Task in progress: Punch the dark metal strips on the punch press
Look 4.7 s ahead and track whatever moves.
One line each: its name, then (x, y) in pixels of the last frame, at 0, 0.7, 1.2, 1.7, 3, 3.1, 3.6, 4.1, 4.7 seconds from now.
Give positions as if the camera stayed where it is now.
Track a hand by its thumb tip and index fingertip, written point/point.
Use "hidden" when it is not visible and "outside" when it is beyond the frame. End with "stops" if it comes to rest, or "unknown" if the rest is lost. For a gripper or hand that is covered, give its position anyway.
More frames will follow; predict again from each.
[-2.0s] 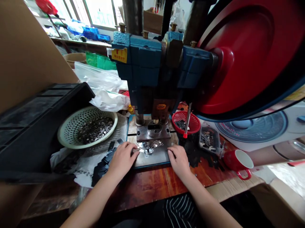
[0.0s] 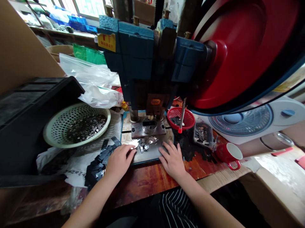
dark metal strip: (149, 124) (149, 124) (149, 124) (147, 123) (147, 123) (147, 122) (147, 123) (150, 122) (175, 136)
small silver metal clip: hidden (139, 145) (141, 133) hidden hidden hidden hidden hidden hidden
left hand: (135, 150)/(135, 148) (138, 146)/(139, 145) (138, 133)/(139, 132) (144, 122)/(146, 121) (144, 121)/(145, 120) (144, 121)/(145, 119) (144, 121)/(146, 121) (142, 119)/(143, 118) (129, 138)/(129, 135)
right hand: (161, 156)/(159, 149) (158, 153)/(154, 153) (149, 123)/(148, 124) (153, 126)/(152, 120) (149, 128)/(149, 122) (148, 127)/(148, 123) (151, 128)/(148, 123) (161, 125)/(158, 121) (180, 131)/(173, 131)

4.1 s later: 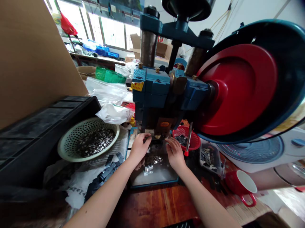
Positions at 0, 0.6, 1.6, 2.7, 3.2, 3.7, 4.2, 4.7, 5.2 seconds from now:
dark metal strip: (157, 141) (182, 157) (183, 142) hidden hidden hidden hidden hidden hidden
dark metal strip: hidden hidden (109, 166) (138, 158) (147, 159) (150, 160) (155, 141) stops
left hand: (150, 138)/(150, 136) (136, 156)/(137, 153) (107, 170)/(105, 166) (141, 165)/(141, 159) (150, 165)/(148, 155) (146, 164)/(147, 156) (153, 141)/(154, 139) (153, 140)/(156, 137) (154, 140)/(157, 136)
right hand: (168, 146)/(165, 141) (187, 153)/(180, 152) (184, 146)/(184, 142) (158, 150)/(156, 142) (150, 163)/(144, 160) (155, 163)/(151, 155) (159, 141)/(158, 139) stops

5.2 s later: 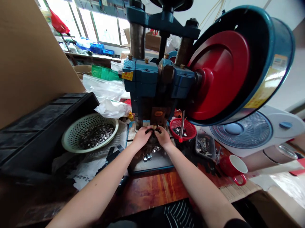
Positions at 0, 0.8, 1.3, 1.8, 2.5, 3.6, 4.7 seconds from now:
dark metal strip: (152, 130) (152, 132) (152, 132) (152, 132) (153, 133) (177, 144) (178, 128)
small silver metal clip: hidden hidden (143, 152) (147, 140) hidden hidden hidden
left hand: (151, 131)/(154, 128) (136, 158)/(136, 157) (141, 154)/(143, 153) (145, 139)/(146, 138) (150, 131)/(151, 131) (141, 132)/(141, 129) (118, 170)/(115, 173)
right hand: (156, 131)/(154, 129) (165, 163)/(162, 157) (162, 158)/(160, 158) (153, 133)/(152, 133) (157, 136)/(155, 131) (184, 139)/(174, 139) (179, 133)/(178, 130)

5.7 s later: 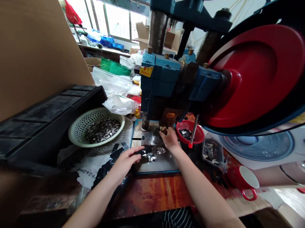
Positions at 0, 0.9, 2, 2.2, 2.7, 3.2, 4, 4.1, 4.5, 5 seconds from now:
dark metal strip: (144, 151) (149, 154) (161, 131) (161, 131) (159, 131) (161, 130) (160, 134) stops
left hand: (141, 156)/(144, 148) (143, 158)/(145, 145) (157, 132)/(159, 130) (156, 132)/(159, 130) (156, 132)/(160, 128) (157, 131)/(158, 127) (141, 154)/(140, 152) (141, 154)/(140, 152) (141, 154)/(140, 154) (140, 154)/(139, 156)
right hand: (161, 132)/(161, 131) (159, 158)/(152, 157) (164, 132)/(163, 132) (163, 131)/(163, 128) (163, 132)/(162, 129) (162, 131)/(163, 128) (160, 141)/(159, 134) (161, 141)/(160, 134) (160, 139)/(159, 133) (178, 148)/(175, 144)

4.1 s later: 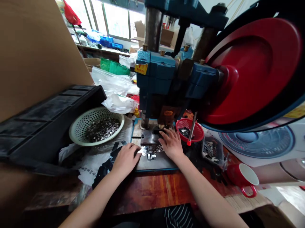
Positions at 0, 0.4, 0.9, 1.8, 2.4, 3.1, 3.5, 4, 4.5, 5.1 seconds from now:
left hand: (140, 152)/(140, 150) (140, 152)/(140, 152) (139, 152)/(139, 154) (152, 151)/(155, 150) (151, 151)/(154, 149) stops
right hand: (160, 139)/(159, 132) (158, 137)/(158, 131) (176, 146)/(174, 142) (165, 165)/(163, 156) (169, 159)/(168, 151) (169, 158)/(168, 151) (170, 158)/(170, 151) (170, 160)/(169, 152) (170, 158)/(169, 151) (173, 169)/(169, 163)

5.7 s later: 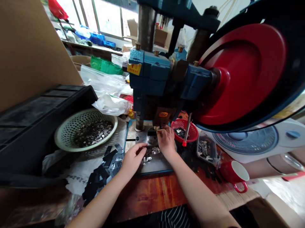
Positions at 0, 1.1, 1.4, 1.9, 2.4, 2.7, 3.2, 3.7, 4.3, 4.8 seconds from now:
dark metal strip: (152, 133) (154, 133) (154, 133) (178, 147) hidden hidden hidden hidden hidden hidden
dark metal strip: hidden hidden hidden hidden (110, 158) (109, 156) (114, 152) (130, 161) (146, 153) (149, 155)
left hand: (146, 149)/(147, 145) (151, 131)/(152, 130) (150, 132)/(151, 130) (136, 135)/(136, 131) (112, 165)/(106, 155) (109, 160)/(106, 156) (110, 156)/(110, 156) (125, 161)/(127, 159) (140, 151)/(144, 149) (145, 152)/(147, 150)
right hand: (159, 132)/(157, 133) (158, 136)/(155, 133) (155, 138)/(154, 133) (188, 144)/(176, 143) (179, 140)/(172, 140) (158, 132)/(160, 131) (162, 151)/(161, 150) (158, 147)/(156, 148) (155, 132)/(155, 132) (154, 152)/(149, 147)

